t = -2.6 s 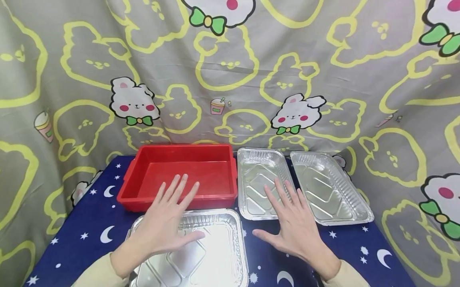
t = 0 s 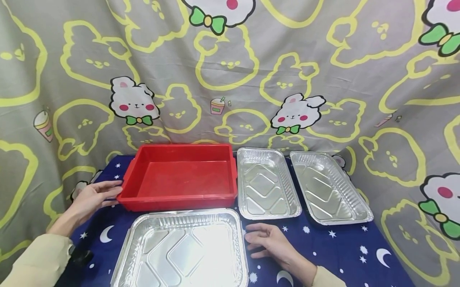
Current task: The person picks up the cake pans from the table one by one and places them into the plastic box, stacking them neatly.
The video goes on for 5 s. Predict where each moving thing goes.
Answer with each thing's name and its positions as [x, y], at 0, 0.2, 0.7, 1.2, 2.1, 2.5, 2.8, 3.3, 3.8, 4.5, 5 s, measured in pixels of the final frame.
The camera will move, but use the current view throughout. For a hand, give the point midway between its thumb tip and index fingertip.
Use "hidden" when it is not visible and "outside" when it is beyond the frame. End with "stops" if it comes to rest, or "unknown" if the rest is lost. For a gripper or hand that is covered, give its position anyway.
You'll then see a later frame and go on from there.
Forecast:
aluminum foil cake pan: [183, 254] [183, 254] [183, 253] [184, 254] [195, 252] [201, 249] [205, 245] [208, 236] [210, 214] [207, 192] [205, 179]
right hand: [247, 235] [244, 237] [239, 242] [240, 244] [251, 244] [257, 243] [260, 240] [266, 226] [267, 207] [264, 186] [260, 172]

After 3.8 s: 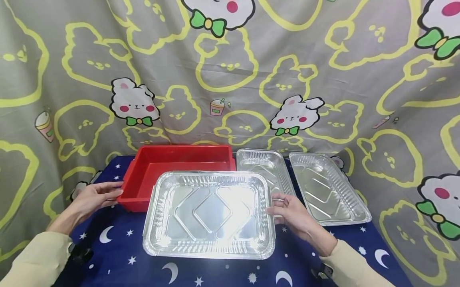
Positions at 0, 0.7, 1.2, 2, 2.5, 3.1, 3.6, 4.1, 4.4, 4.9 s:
aluminum foil cake pan: [210, 214] [207, 192] [205, 180] [199, 164] [194, 163] [191, 166] [188, 171] [185, 172] stops
right hand: [266, 208] [263, 187] [259, 173] [247, 158] [240, 157] [234, 157] [228, 159] [224, 160] stops

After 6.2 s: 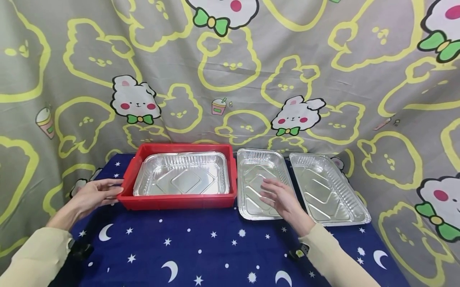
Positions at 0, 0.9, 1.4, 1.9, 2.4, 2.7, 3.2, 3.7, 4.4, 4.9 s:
aluminum foil cake pan: [264, 183] [264, 183] [264, 183] [264, 183] [268, 184] [268, 183] [268, 183] [268, 182] [272, 176] [274, 169]
right hand: [263, 184] [278, 217] [279, 226] [277, 223] [276, 218] [276, 215] [277, 213] [281, 212] [288, 207] [295, 200]

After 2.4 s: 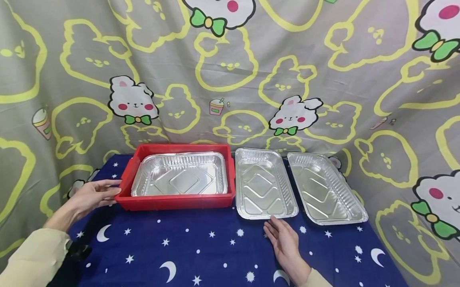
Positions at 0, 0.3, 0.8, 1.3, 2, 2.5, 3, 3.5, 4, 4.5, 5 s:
aluminum foil cake pan: [264, 183] [265, 182] [265, 182] [264, 181] [268, 175] [271, 168] [266, 163] [253, 161] [236, 164] [220, 168] [210, 169]
right hand: [274, 217] [274, 214] [275, 212] [279, 212] [286, 206] [293, 199] [292, 190] [288, 185] [279, 180] [268, 175] [258, 168]

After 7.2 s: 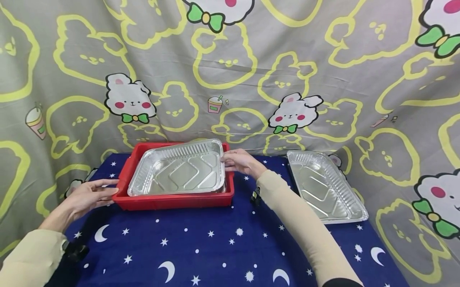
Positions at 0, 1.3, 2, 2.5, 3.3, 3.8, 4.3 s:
right hand: [220, 159] [222, 162] [229, 158] [243, 165] [280, 176] [306, 184] [330, 200]

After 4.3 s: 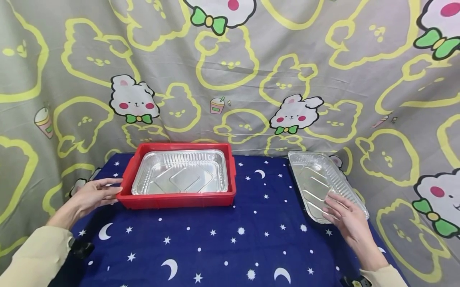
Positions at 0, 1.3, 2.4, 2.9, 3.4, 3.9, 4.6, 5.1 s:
aluminum foil cake pan: [326, 186] [326, 186] [326, 186] [326, 186] [320, 189] [318, 190] [314, 188] [309, 183]
right hand: [331, 199] [354, 226] [346, 218] [346, 218] [347, 218] [348, 217] [351, 211] [349, 205]

